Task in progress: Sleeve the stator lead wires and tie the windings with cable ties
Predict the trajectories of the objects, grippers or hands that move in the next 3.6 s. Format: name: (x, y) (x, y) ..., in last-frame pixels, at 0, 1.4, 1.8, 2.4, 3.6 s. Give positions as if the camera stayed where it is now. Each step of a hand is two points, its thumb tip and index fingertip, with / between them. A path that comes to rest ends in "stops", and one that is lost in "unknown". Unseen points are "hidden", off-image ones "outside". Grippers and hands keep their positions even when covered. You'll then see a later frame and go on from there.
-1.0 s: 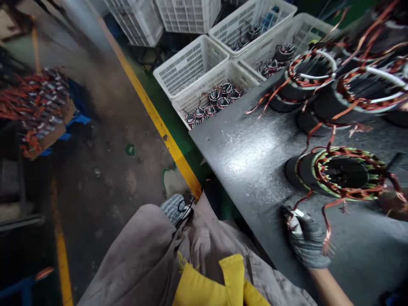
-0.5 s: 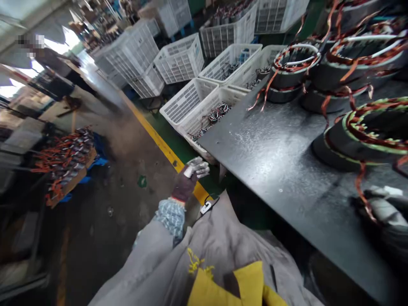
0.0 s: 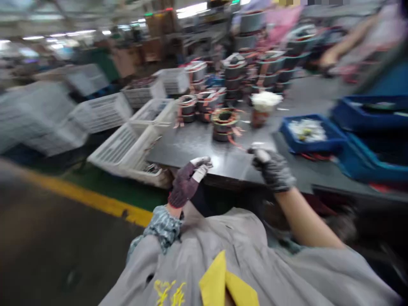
copper-wound stator: (225, 121) (225, 121) (225, 121) (225, 121) (234, 117)
white cable tie: hidden (247, 166) (244, 162) (243, 159) (260, 146)
left hand: (211, 165)/(212, 158) (258, 160)/(252, 166) (256, 157)/(247, 163) (255, 155)/(246, 161) (237, 115)/(233, 112)
right hand: (260, 146)/(255, 154) (330, 126)/(337, 129) (347, 131)/(348, 122) (341, 110)/(344, 123) (255, 158)/(249, 157)

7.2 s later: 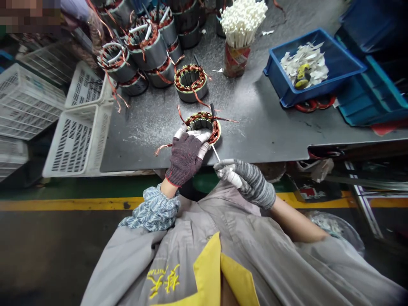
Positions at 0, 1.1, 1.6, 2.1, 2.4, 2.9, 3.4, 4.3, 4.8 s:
copper-wound stator: (203, 132) (201, 132) (202, 131) (207, 137) (209, 138) (206, 141) (198, 140) (197, 130) (198, 133)
white cable tie: (216, 154) (213, 140) (229, 151) (216, 150) (219, 144) (229, 115) (235, 102) stops
cup of white cable ties: (240, 38) (240, 38) (240, 38) (240, 38) (240, 38) (240, 38) (244, 47) (251, 63) (253, 64)
left hand: (206, 144)/(210, 134) (208, 144)/(213, 136) (211, 145)/(214, 138) (207, 150)/(210, 146) (209, 156)/(213, 149) (207, 158)/(211, 154) (203, 155)/(212, 148) (202, 145)/(207, 136) (201, 148)/(205, 142)
right hand: (222, 171)/(213, 173) (210, 139)/(213, 141) (230, 134)/(229, 141) (213, 142)/(212, 146) (219, 127)/(217, 133) (209, 142)/(212, 143) unknown

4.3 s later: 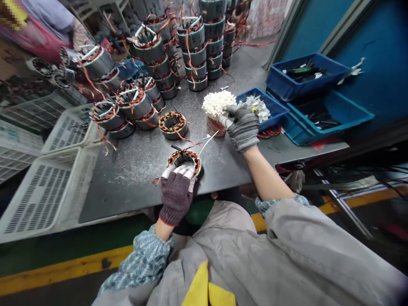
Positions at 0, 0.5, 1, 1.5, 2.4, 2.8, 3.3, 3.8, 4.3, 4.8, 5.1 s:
copper-wound stator: (184, 166) (185, 168) (186, 168) (186, 169) (186, 168) (187, 168) (186, 169) (192, 171) (188, 171) (183, 167) (181, 166)
white cable tie: hidden (211, 175) (201, 183) (197, 183) (197, 176) (211, 178) (195, 180) (217, 186) (208, 142) stops
left hand: (190, 179)/(194, 170) (189, 182)/(193, 175) (189, 180)/(193, 172) (191, 177)/(187, 163) (193, 180)/(198, 171) (194, 180)/(197, 171) (191, 181)/(192, 177) (181, 188)/(188, 178) (184, 189)/(191, 183) (188, 182)/(192, 175) (185, 179)/(189, 172)
right hand: (221, 117)/(223, 115) (226, 203)/(223, 206) (211, 198)/(203, 202) (206, 188)/(201, 188) (195, 177)/(198, 177) (219, 164)/(219, 174) (199, 181)/(202, 188) (197, 181)/(191, 175) (193, 172)/(193, 173) (227, 107)/(231, 109) (249, 107)/(247, 112)

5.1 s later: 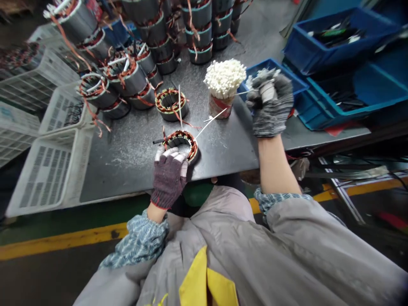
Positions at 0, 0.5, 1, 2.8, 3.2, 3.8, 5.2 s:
yellow and black screwdriver: (266, 96) (266, 96) (266, 96) (266, 96) (263, 115) (258, 141) (279, 86)
right hand: (262, 79)/(258, 87) (211, 191)/(208, 195) (208, 187)/(204, 191) (244, 117)/(240, 117) unknown

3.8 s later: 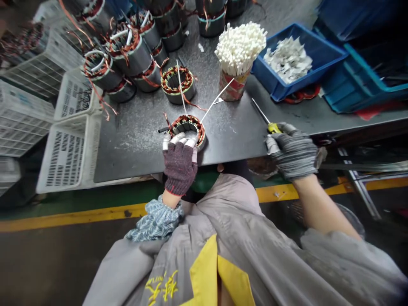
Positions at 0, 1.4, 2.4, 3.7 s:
white cable tie: hidden hidden (205, 157) (202, 146)
yellow and black screwdriver: (271, 126) (304, 56) (285, 71) (285, 71)
right hand: (265, 142)/(265, 142) (295, 41)/(297, 53) (216, 181)/(211, 183) (198, 146)/(201, 150)

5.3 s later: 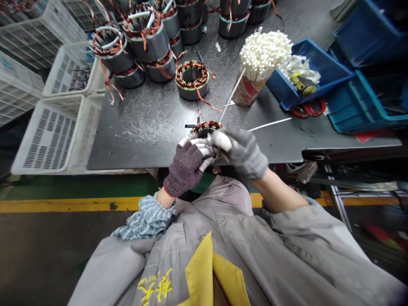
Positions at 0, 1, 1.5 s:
copper-wound stator: (208, 139) (202, 131) (201, 131)
white cable tie: (231, 97) (220, 102) (220, 102)
left hand: (207, 157)/(212, 154) (203, 146)/(206, 143) (204, 144)/(204, 143)
right hand: (204, 141)/(204, 149) (297, 121)/(308, 118) unknown

